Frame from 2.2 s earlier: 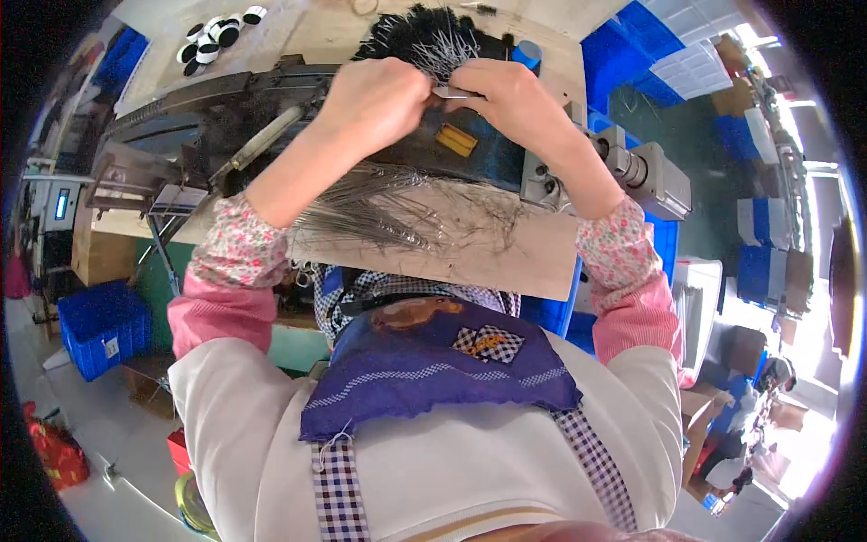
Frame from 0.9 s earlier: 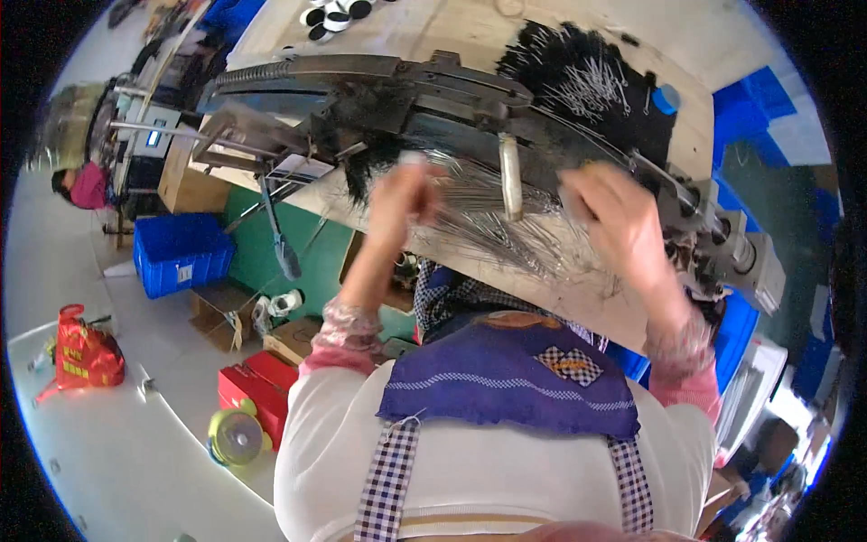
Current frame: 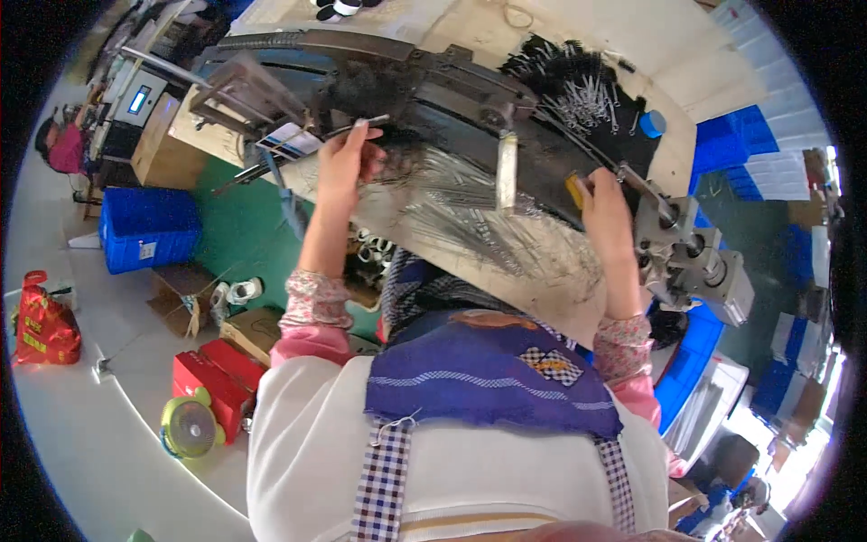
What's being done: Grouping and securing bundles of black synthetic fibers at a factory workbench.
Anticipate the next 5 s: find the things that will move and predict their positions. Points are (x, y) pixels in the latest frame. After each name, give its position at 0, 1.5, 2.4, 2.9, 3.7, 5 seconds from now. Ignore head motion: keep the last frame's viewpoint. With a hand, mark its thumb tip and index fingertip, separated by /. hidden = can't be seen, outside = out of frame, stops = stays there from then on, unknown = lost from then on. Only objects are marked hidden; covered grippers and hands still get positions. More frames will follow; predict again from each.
small yellow channel tray: (576, 191) (570, 142) (556, 127) (555, 128) (557, 130) (581, 183)
flat gray metal comb: hidden (590, 117) (584, 123) (573, 123) (570, 119) (556, 262)
small tuft of black fibers: (385, 160) (568, 126) (563, 120) (558, 119) (560, 123) (573, 134)
left hand: (362, 120)/(377, 135) (560, 130)/(567, 153) (506, 106)/(571, 125) (515, 101)/(572, 126) (502, 99)/(567, 125) (375, 194)/(338, 146)
right hand: (583, 185)/(594, 184) (579, 136)/(572, 132) (601, 131)/(597, 120) (595, 137)/(590, 123) (586, 130)/(582, 119) (553, 269)/(559, 254)

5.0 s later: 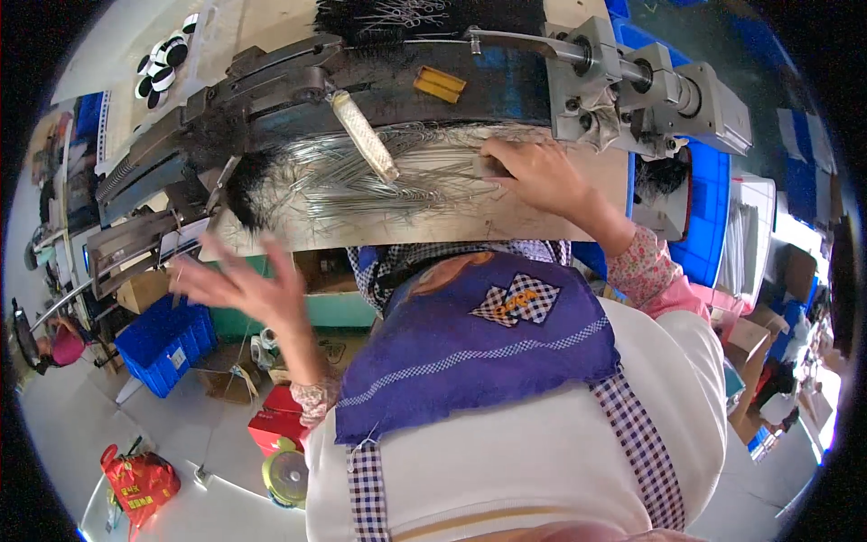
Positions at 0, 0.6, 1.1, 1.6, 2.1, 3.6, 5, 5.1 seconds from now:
small yellow channel tray: (439, 84) (439, 84) (439, 84) (439, 84) (439, 84) (424, 83) (399, 39) (410, 36)
flat gray metal comb: (494, 167) (514, 167) (572, 45) (425, 55) outside (435, 127) (393, 14) outside
whitish clamp lever handle: (363, 135) (363, 135) (363, 135) (302, 100) (322, 141) stops
looped metal wire stem: hidden hidden hidden hidden (456, 105) (321, 66) stops
left hand: (266, 234)/(203, 231) (229, 247)/(184, 252) (310, 165)/(336, 165) (261, 111)/(292, 127) (449, 131)/(457, 131) (239, 189)/(266, 190) (379, 46)/(402, 61) (373, 42)/(401, 59)
right hand: (495, 176)/(493, 157) (519, 173)/(514, 152) (564, 62)/(547, 46) (453, 49)/(446, 39) outside (442, 110)/(429, 93) (408, 30)/(387, 21) (401, 20)/(381, 13)

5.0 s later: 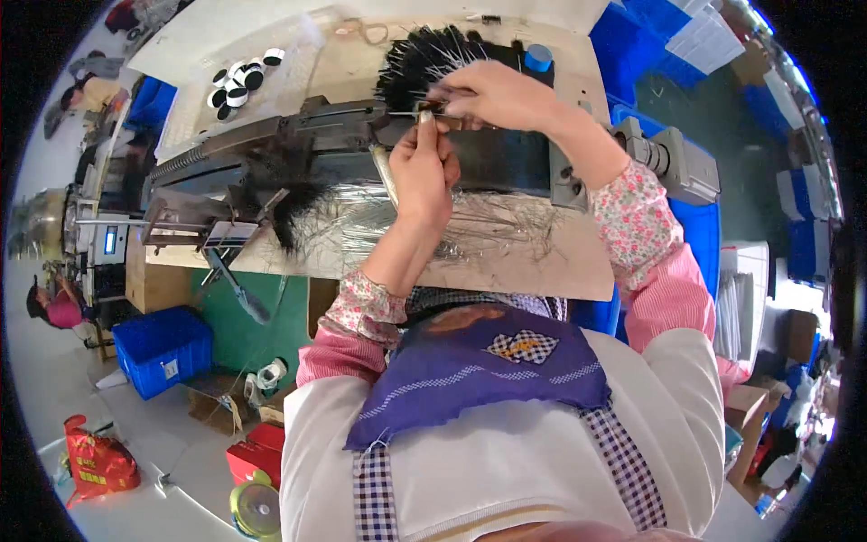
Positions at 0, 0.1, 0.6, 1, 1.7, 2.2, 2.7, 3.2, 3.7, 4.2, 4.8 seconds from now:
small yellow channel tray: (444, 114) (453, 112) (422, 113) (419, 116) (422, 113) (423, 115) (417, 112) (421, 121) (491, 152) stops
flat gray metal comb: (444, 92) (452, 72) (437, 93) (419, 106) (426, 100) (425, 102) (432, 96) (492, 178) (528, 237) (553, 238) (541, 106)
blue-gripped cutter lever: (253, 305) (253, 305) (253, 305) (253, 305) (253, 305) (253, 305) (253, 305) (253, 305) (253, 305) (234, 294) (255, 299)
small tuft of black fibers: (428, 107) (431, 101) (417, 106) (406, 110) (413, 107) (410, 109) (406, 106) (420, 113) (431, 114) stops
left hand: (431, 115)/(446, 130) (427, 111)/(445, 129) (370, 115)/(437, 100) (373, 126)/(430, 108) (363, 120)/(427, 108) (366, 113)/(432, 103) (362, 120)/(416, 112) (388, 118)/(417, 112) (396, 274)/(402, 228) (257, 285)/(217, 284) (363, 199)/(377, 209)
right hand: (453, 106)/(439, 97) (450, 98)/(435, 90) (465, 102)/(442, 75) (443, 103)/(438, 97) (446, 96)/(440, 88) (447, 100)/(442, 91) (455, 110)/(456, 99) (468, 148)/(458, 126) (526, 246)/(525, 230) (546, 240)/(548, 227) (539, 115)/(527, 98)

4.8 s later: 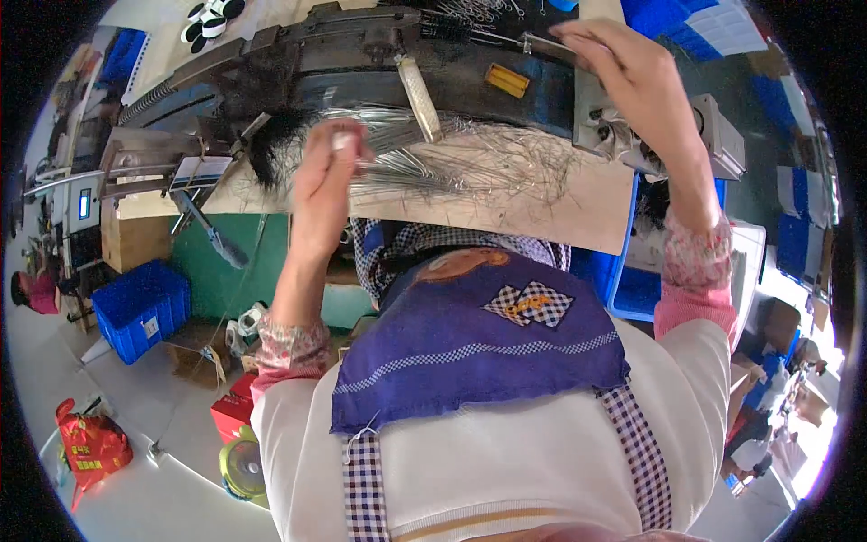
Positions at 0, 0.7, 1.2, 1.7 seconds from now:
flat gray metal comb: (574, 35) (490, 68) (482, 82) (521, 27)
whitish clamp lever handle: (419, 99) (419, 99) (293, 114) (290, 103)
small tuft of black fibers: (446, 28) (446, 28) (446, 28) (497, 16)
left hand: (347, 128)/(364, 139) (78, 185)/(85, 185) (217, 163)/(226, 166) (503, 60)/(492, 66)
right hand: (572, 44)/(557, 25) (516, 68)/(501, 43) (500, 86)/(493, 66) (516, 46)/(512, 18)

